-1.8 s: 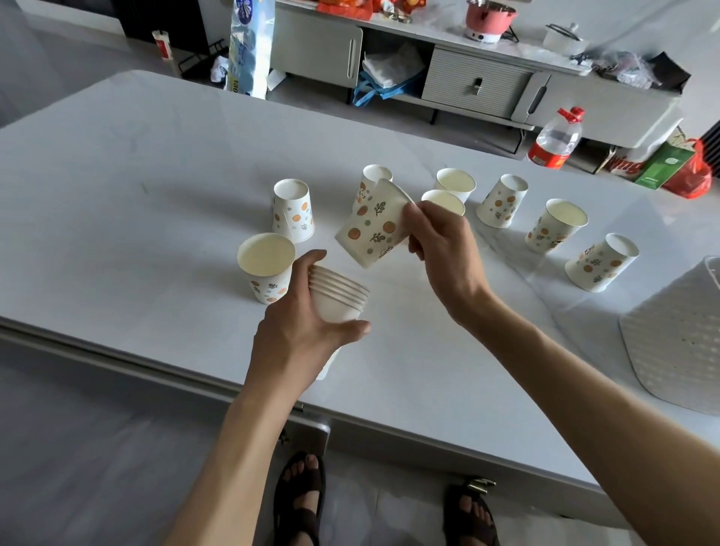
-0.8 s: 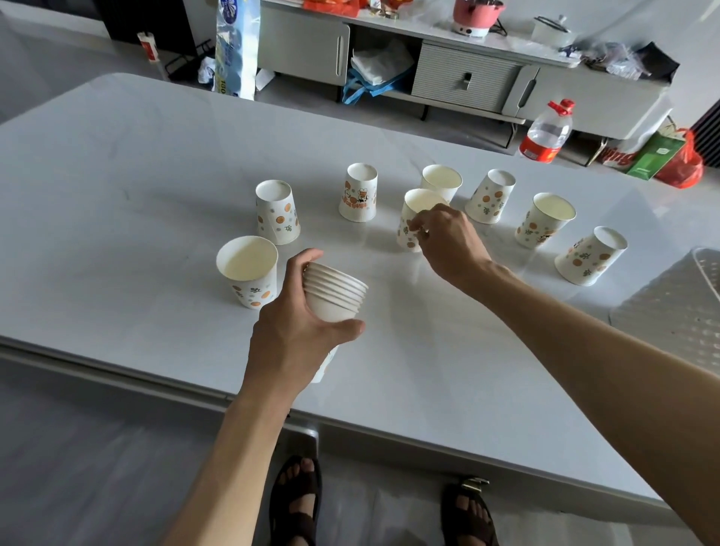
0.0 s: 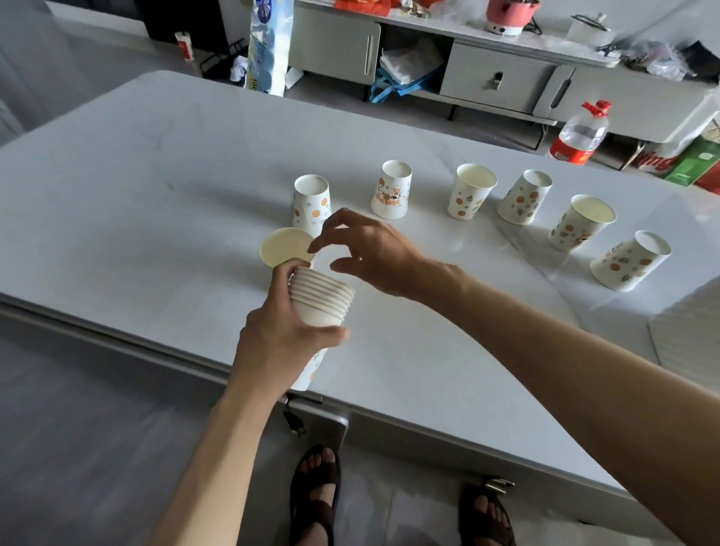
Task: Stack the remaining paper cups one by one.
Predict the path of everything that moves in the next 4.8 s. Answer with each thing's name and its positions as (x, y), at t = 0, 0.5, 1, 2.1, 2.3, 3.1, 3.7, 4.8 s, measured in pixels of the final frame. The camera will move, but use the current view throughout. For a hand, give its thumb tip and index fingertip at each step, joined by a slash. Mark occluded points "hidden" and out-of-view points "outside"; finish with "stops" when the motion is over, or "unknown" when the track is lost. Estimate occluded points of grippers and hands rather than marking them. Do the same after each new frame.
stack of paper cups: (315, 319) (318, 311) (406, 293) (452, 280) (461, 285) (474, 291) (475, 297) (468, 305)
orange-dotted paper cup: (285, 252) (361, 212) hidden hidden hidden hidden hidden hidden
orange-dotted paper cup: (470, 191) (470, 191) (470, 191) (470, 244) hidden hidden hidden hidden
orange-dotted paper cup: (581, 223) (581, 223) (581, 223) (581, 223) (581, 223) (496, 241) hidden hidden
orange-dotted paper cup: (630, 261) (630, 261) (630, 261) (630, 261) (630, 261) (630, 261) (620, 263) (525, 269)
left hand: (345, 330)/(310, 272) (350, 321)/(307, 243) (440, 304)/(402, 234) (486, 299)/(447, 208) (490, 305)/(459, 227) (502, 318)/(472, 225) (494, 329)/(478, 238) (489, 338)/(473, 248)
right hand: (333, 266)/(313, 253) (393, 195)/(399, 224) (446, 224)/(442, 249) (477, 241)/(483, 267) (537, 204)/(522, 209) (538, 228)/(528, 226) (616, 257)/(636, 238) (542, 300)/(517, 227)

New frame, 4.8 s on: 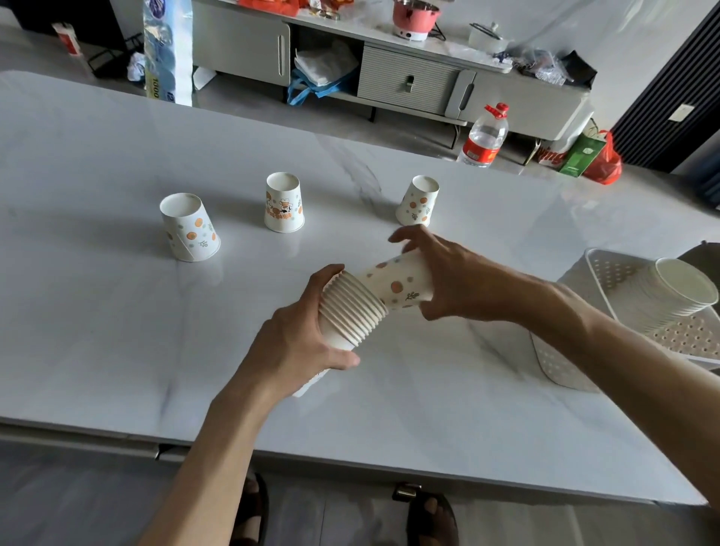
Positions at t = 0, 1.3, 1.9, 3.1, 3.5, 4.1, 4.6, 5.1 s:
stack of paper cups: (341, 325) (313, 305) (316, 306) (250, 303) (217, 300) (223, 302) (239, 297) (143, 303)
orange-dotted paper cup: (417, 202) (389, 235) (381, 295) hidden hidden hidden hidden hidden
paper cup with cartoon print: (283, 203) (283, 203) (283, 203) (283, 203) (278, 203) (289, 206) (246, 249) hidden
left hand: (362, 358)/(343, 266) (342, 329)/(307, 254) (344, 332)/(308, 257) (287, 318)/(238, 260) (248, 312)/(197, 260) (256, 318)/(209, 261) (268, 317)/(218, 260) (185, 311)/(114, 273)
right hand: (416, 311)/(387, 240) (385, 233)/(396, 193) (365, 327)/(385, 288) (289, 220)/(294, 194) (257, 213)/(299, 163) (289, 232)/(295, 201) (227, 221)/(208, 235) (179, 243)/(191, 181)

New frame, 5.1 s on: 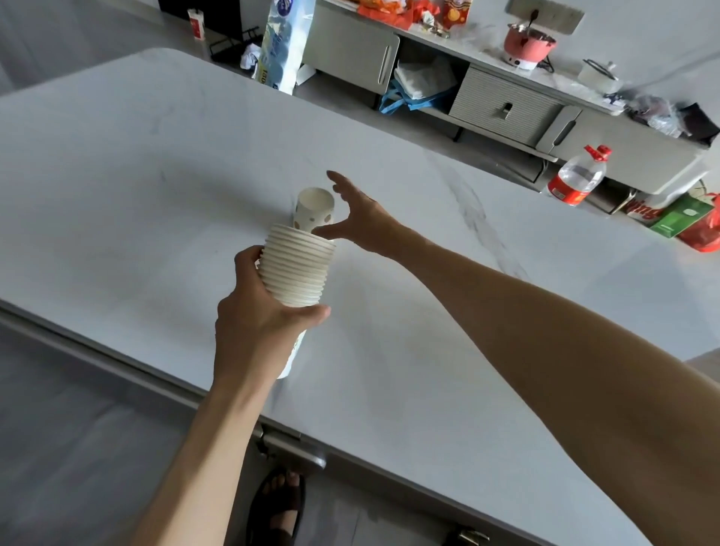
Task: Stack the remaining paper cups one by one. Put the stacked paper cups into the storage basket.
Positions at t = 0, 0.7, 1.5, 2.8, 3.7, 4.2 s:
stack of paper cups: (292, 290) (403, 322) (492, 381) (608, 464) outside outside
orange-dotted paper cup: (312, 213) (504, 348) (597, 370) hidden hidden hidden
left hand: (327, 306)/(275, 257) (442, 354)/(402, 288) (493, 431)/(493, 350) (635, 536)/(595, 397) outside outside/(703, 384)
right hand: (313, 236)/(330, 179) (497, 358)/(514, 326) (598, 410)/(615, 371) (623, 480)/(649, 440) outside outside

